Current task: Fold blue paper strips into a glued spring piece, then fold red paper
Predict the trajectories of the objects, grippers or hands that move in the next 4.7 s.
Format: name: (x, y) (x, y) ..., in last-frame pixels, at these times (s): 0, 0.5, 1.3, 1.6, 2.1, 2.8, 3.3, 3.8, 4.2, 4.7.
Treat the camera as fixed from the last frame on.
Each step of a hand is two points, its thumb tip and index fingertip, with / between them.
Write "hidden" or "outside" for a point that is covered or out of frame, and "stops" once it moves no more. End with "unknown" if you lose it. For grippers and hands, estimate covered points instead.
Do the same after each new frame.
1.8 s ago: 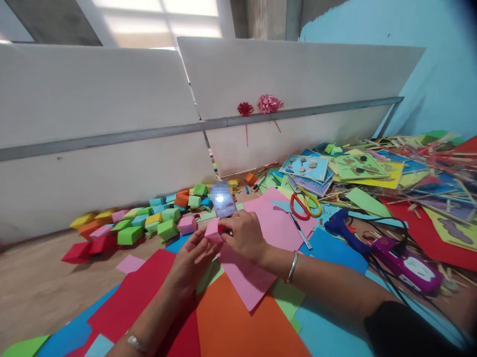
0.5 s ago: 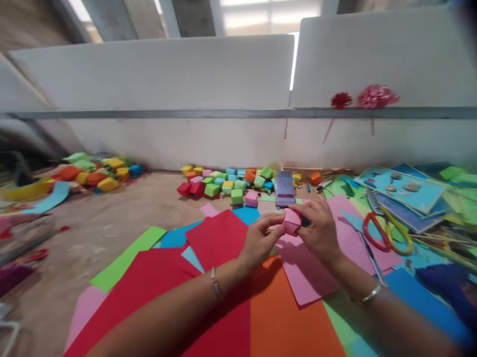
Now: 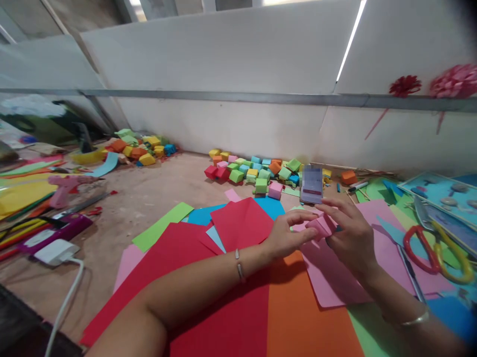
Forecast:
pink paper box: (320, 227) (316, 228) (313, 231) (314, 232) (305, 219) (292, 209) (293, 210) (298, 210) stops
blue paper spring piece: hidden hidden hidden hidden (318, 235) (316, 215) (312, 214) stops
left hand: (320, 233)/(319, 222) (323, 231)/(320, 225) (306, 212)/(301, 211) (318, 227)/(314, 211) (307, 216)/(303, 202) (290, 204)/(292, 193) (295, 207)/(294, 197) (308, 223)/(302, 199) (302, 225)/(303, 204) (305, 227)/(302, 205)
right hand: (324, 217)/(314, 206) (323, 219)/(313, 215) (314, 222)/(314, 232) (313, 227)/(309, 229) (314, 222)/(308, 202) (311, 222)/(313, 209) (305, 220)/(304, 202) (304, 220)/(306, 205) (304, 220)/(302, 204) (305, 217)/(305, 209)

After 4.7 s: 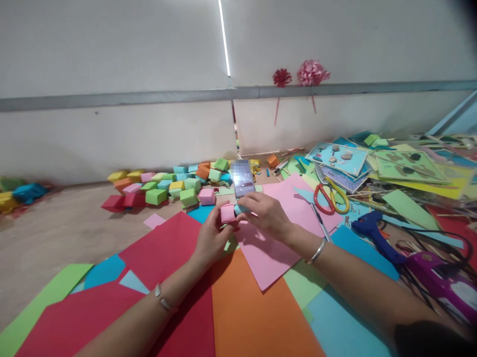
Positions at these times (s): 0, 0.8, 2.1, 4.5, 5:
pink paper box: (228, 213) (227, 217) (226, 216) (165, 202) (169, 200)
left hand: (238, 223)/(231, 203) (241, 225)/(233, 205) (238, 225)/(232, 203) (162, 195)/(154, 191) unknown
right hand: (235, 214)/(234, 206) (239, 212)/(224, 203) (238, 215)/(219, 206) (249, 215)/(242, 219) (250, 215)/(241, 219)

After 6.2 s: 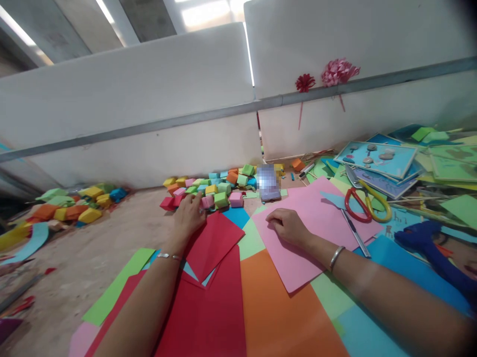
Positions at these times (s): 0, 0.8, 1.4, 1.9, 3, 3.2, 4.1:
left hand: (203, 208)/(203, 193) (195, 202)/(190, 189) (184, 202)/(179, 193) (182, 203)/(177, 193) (172, 196)/(170, 193) (175, 205)/(173, 204) (165, 216)/(168, 210)
right hand: (272, 222)/(265, 223) (264, 225)/(271, 234) (263, 233)/(275, 238) (265, 236)/(278, 239) (264, 234)/(269, 235) (263, 235)/(266, 233) (231, 235)/(230, 235)

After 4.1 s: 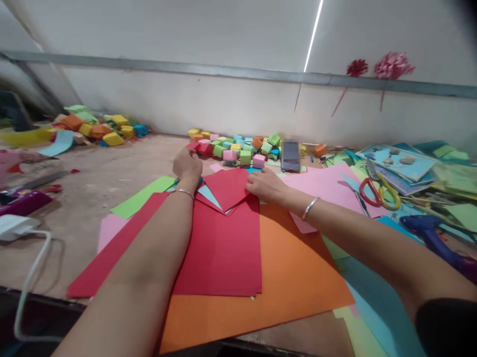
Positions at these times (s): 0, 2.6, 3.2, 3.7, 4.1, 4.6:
red paper square: (227, 187) (283, 203) (287, 194) (280, 174) (280, 184) (285, 185)
left hand: (192, 155)/(195, 152) (249, 154)/(243, 149) (276, 188)/(275, 180) (270, 181)/(273, 170) (271, 191)/(281, 172) (280, 191)/(275, 187)
right hand: (254, 184)/(250, 187) (312, 211)/(309, 217) (319, 216)/(306, 204) (297, 182)/(296, 186) (297, 184)/(295, 186) (302, 177)/(298, 180)

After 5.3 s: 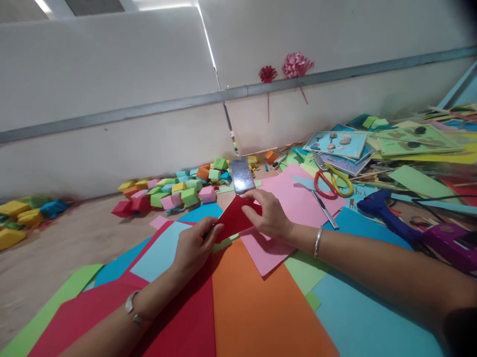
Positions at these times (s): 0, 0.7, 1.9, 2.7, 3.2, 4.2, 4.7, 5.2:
red paper square: (236, 218) (242, 212) (231, 267) (223, 238) (222, 228) (235, 263) (247, 212) (260, 236)
left hand: (221, 224)/(219, 232) (222, 224)/(220, 236) (237, 240)/(230, 243) (220, 220)/(210, 230) (213, 216)/(206, 225) (237, 238)/(234, 243) (229, 225)/(226, 237) (235, 264)/(236, 266)
right hand: (245, 205)/(240, 200) (254, 191)/(254, 197) (234, 233)/(239, 236) (249, 224)/(265, 223) (251, 205)/(258, 213) (236, 226)/(239, 232) (255, 186)/(255, 192) (255, 215)/(259, 219)

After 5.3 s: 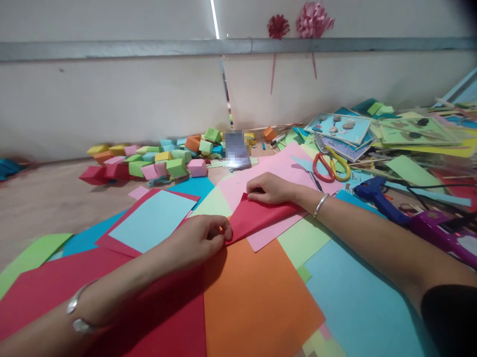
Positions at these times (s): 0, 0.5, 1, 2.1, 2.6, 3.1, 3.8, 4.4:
red paper square: (254, 215) (259, 217) (256, 217) (262, 217) (265, 213) (273, 211) (279, 207) (245, 201)
left hand: (225, 244)/(227, 246) (236, 226)/(251, 221) (241, 237)/(246, 240) (241, 236)/(247, 244) (253, 232)/(264, 232) (267, 227)/(272, 230) (278, 214)/(288, 217) (277, 221)/(288, 211)

